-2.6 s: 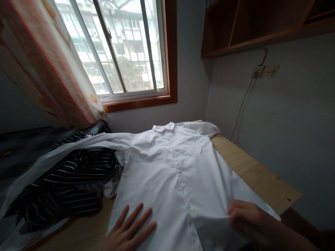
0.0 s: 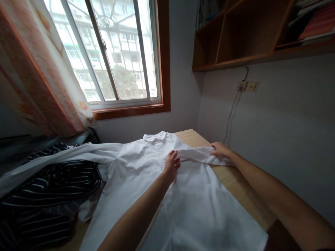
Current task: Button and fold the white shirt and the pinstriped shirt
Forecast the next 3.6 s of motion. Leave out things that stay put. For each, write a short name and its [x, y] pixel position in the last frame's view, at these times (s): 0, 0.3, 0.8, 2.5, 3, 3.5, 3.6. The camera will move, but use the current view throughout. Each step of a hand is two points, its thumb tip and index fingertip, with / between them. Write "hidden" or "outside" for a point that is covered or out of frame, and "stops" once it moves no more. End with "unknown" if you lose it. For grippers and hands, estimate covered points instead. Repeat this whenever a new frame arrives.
white button-up shirt: [170, 188] [170, 189] [169, 192] [160, 177] [162, 181] [165, 177] [165, 174]
right hand: [211, 154]/[210, 150] [214, 132]/[213, 135] [185, 169]/[182, 152] [181, 129]/[183, 129] [189, 138]/[188, 137] [198, 145]/[198, 147] [202, 144]/[201, 147]

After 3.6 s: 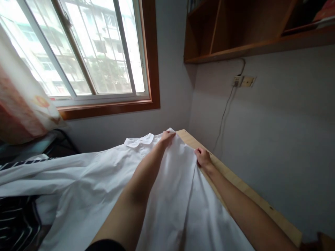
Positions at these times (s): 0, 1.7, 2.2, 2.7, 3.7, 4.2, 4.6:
white button-up shirt: [152, 192] [150, 196] [144, 218] [157, 204] [146, 223] [146, 230] [144, 221]
right hand: [196, 150]/[195, 154] [175, 140]/[176, 138] [169, 183]/[168, 168] [181, 168]/[183, 158] [182, 167]/[184, 158] [155, 212]/[155, 197] outside

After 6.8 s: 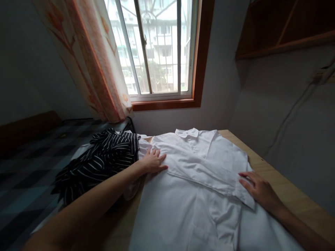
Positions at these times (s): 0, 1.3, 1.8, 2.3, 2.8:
white button-up shirt: [196, 185] [201, 181] stops
left hand: [168, 168]/[166, 156] [153, 162]/[154, 165] [170, 152]/[170, 150] [181, 147]/[173, 140] [170, 140]/[166, 138]
right hand: [241, 179]/[239, 175] [164, 137]/[164, 136] [184, 152]/[183, 143] [212, 185]/[208, 169] [253, 214]/[247, 189]

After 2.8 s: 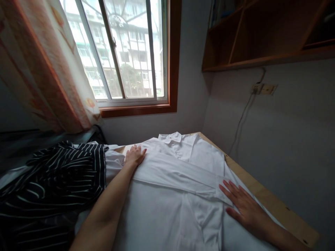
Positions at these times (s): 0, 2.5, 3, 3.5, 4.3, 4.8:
white button-up shirt: [178, 190] [204, 196] [187, 196] [176, 191] [174, 182] [174, 183]
left hand: [145, 149]/[141, 147] [184, 162]/[181, 151] [167, 199]/[171, 177] [167, 154]/[164, 151] [152, 146]/[147, 141] [150, 149]/[150, 146]
right hand: [224, 209]/[217, 187] outside/[206, 249] outside/[175, 216] [166, 148]/[163, 143] [154, 137]/[155, 138] [150, 145]/[150, 146]

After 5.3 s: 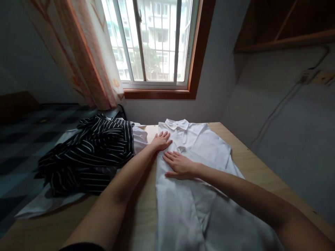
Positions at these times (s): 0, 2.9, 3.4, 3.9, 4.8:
white button-up shirt: [196, 181] [183, 178] [182, 170] [180, 163] [179, 162]
left hand: [172, 140]/[170, 134] [179, 133]/[179, 131] [186, 135]/[188, 123] [180, 130]/[184, 126] [185, 134]/[185, 129]

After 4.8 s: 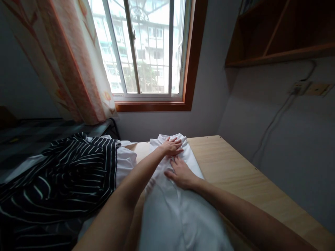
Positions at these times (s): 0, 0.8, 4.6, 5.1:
white button-up shirt: [178, 192] [178, 211] [182, 198] [181, 199]
left hand: [184, 152]/[184, 146] [176, 162]/[168, 157] [187, 142]/[190, 139] [186, 140]/[189, 139]
right hand: [164, 174]/[169, 159] [183, 226]/[186, 199] unknown

